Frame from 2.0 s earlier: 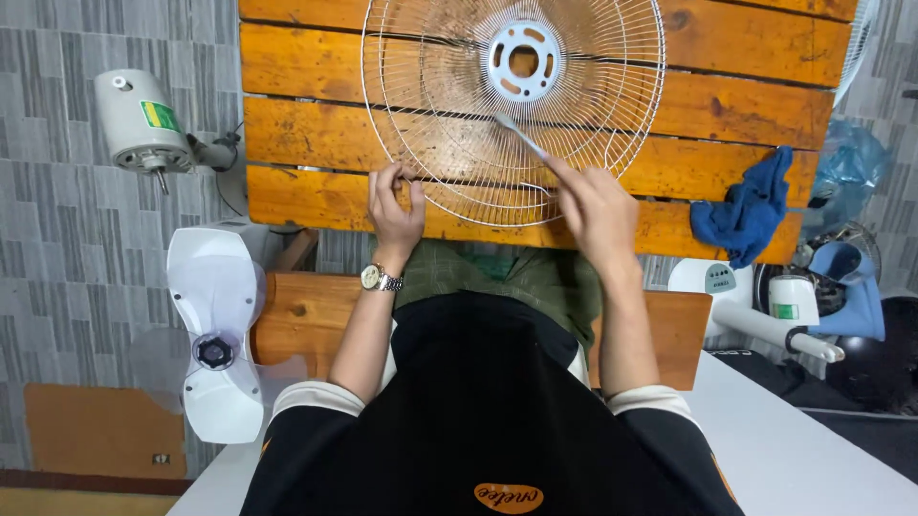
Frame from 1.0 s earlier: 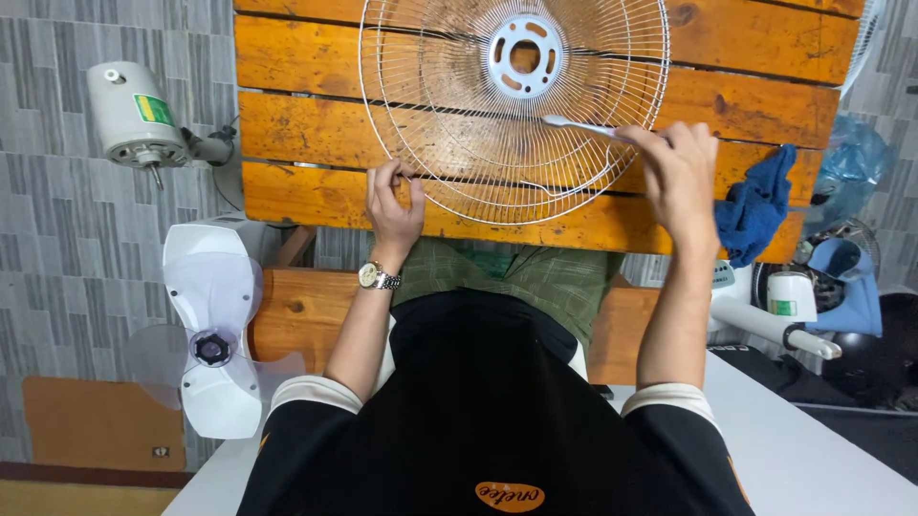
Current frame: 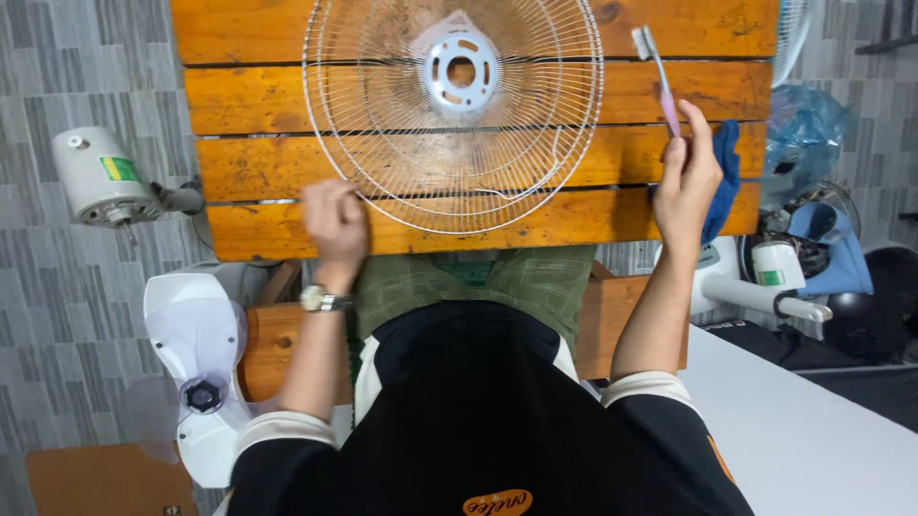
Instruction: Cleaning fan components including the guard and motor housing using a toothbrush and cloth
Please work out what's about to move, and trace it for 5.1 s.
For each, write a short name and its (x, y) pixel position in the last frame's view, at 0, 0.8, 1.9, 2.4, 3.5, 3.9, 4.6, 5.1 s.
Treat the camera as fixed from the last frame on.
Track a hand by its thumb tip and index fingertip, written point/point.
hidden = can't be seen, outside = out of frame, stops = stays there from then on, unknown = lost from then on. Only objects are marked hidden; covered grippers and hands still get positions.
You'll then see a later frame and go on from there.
pink and grey toothbrush: (664, 89) (778, 33) (735, 22) (533, 125) (511, 141) (523, 142) (529, 143) (493, 175)
left hand: (342, 193)/(356, 188) (364, 271)/(374, 270) (419, 271)/(422, 274) (461, 101)/(463, 105) outside outside (212, 0)/(208, 1) (379, 177)/(359, 151)
right hand: (682, 138)/(682, 107) (775, 72)/(783, 37) (746, 66)/(739, 31) (572, 177)/(557, 138) (547, 197)/(533, 161) (555, 197)/(543, 161) (561, 194)/(551, 161) (516, 202)/(505, 182)

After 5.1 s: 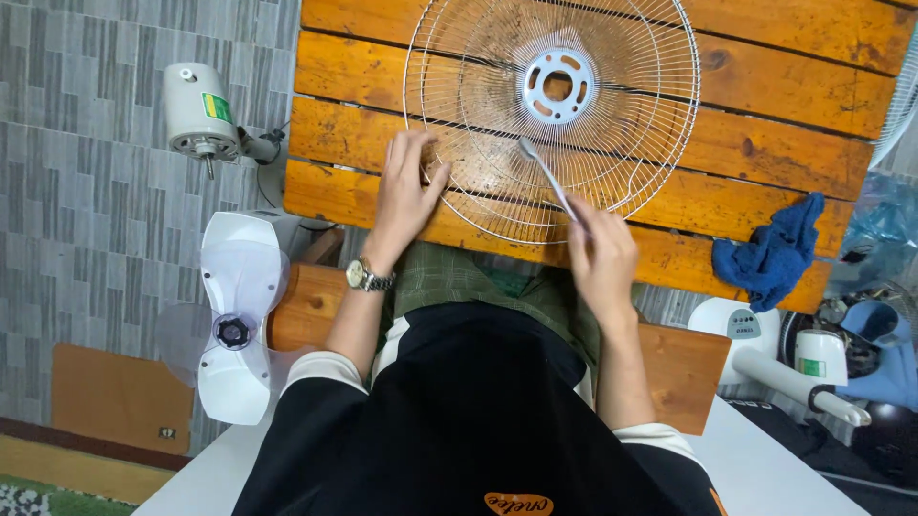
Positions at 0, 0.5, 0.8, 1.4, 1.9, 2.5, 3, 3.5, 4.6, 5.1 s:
pink and grey toothbrush: (558, 192) (509, 138) (513, 154) (512, 140) (537, 175) (512, 110) (512, 108) (511, 110) (504, 115) (539, 172)
left hand: (449, 169)/(438, 140) (434, 175)/(425, 161) (431, 175)/(423, 161) stops
right hand: (574, 224)/(568, 202) (521, 174)/(515, 150) (526, 191)/(518, 164) (528, 178)/(518, 153) (553, 207)/(542, 187) (523, 150)/(515, 121) (525, 146)/(519, 123) (525, 148)/(518, 125) (517, 152)/(510, 127) (553, 206)/(544, 183)

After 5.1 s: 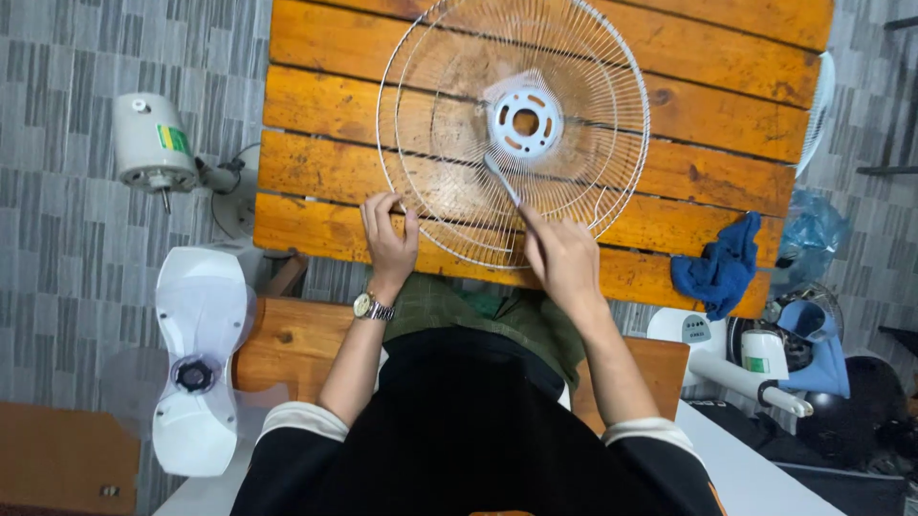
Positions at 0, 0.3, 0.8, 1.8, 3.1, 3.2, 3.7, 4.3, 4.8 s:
pink and grey toothbrush: (516, 199) (496, 148) (498, 141) (512, 186) (518, 143) (509, 153) (524, 143) (529, 124) (519, 128)
right hand: (530, 231)/(521, 210) (509, 178)/(501, 158) (511, 170)/(505, 153) (524, 216)/(512, 195) (532, 176)/(523, 155) (521, 186)/(510, 167) (546, 171)/(535, 155) (549, 152)/(536, 138) (539, 153)/(527, 136)

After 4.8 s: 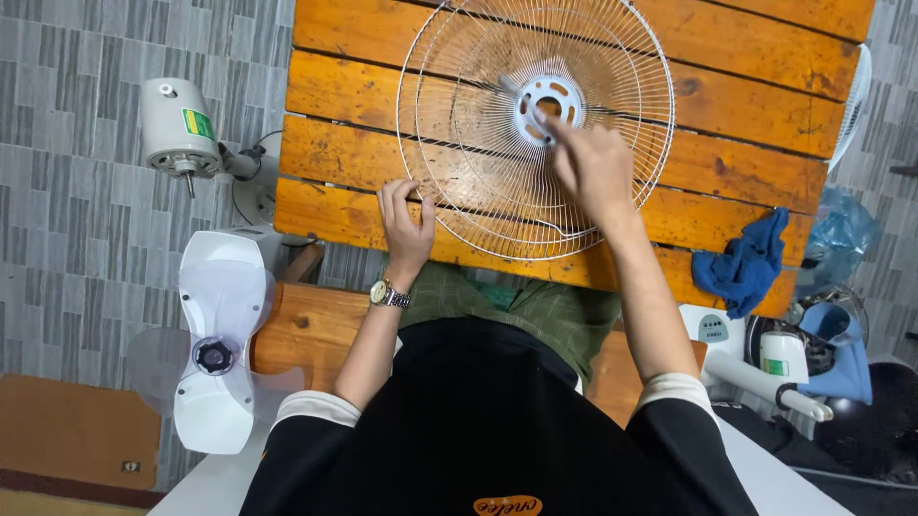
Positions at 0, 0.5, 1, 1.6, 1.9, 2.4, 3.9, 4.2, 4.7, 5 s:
pink and grey toothbrush: (539, 116) (518, 121) (523, 125) (541, 109) (545, 101) (566, 80) (562, 100) (561, 109) (550, 111) (535, 115)
right hand: (559, 142)/(548, 125) (533, 149)/(523, 131) (533, 151)/(525, 130) (554, 146)/(547, 121) (563, 129)/(557, 110) (576, 116)/(578, 94) (566, 127)/(572, 112) (564, 140)/(567, 120) (554, 138)/(555, 122) (545, 139)/(549, 124)

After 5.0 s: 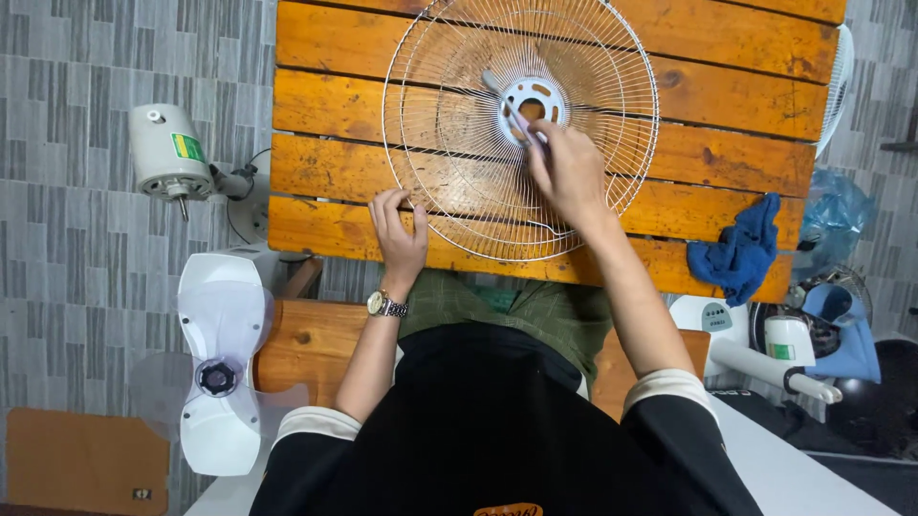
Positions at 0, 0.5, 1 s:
pink and grey toothbrush: (519, 119) (539, 91) (528, 112)
right hand: (531, 142)/(533, 127) (551, 107)/(553, 103) (523, 119)/(533, 109)

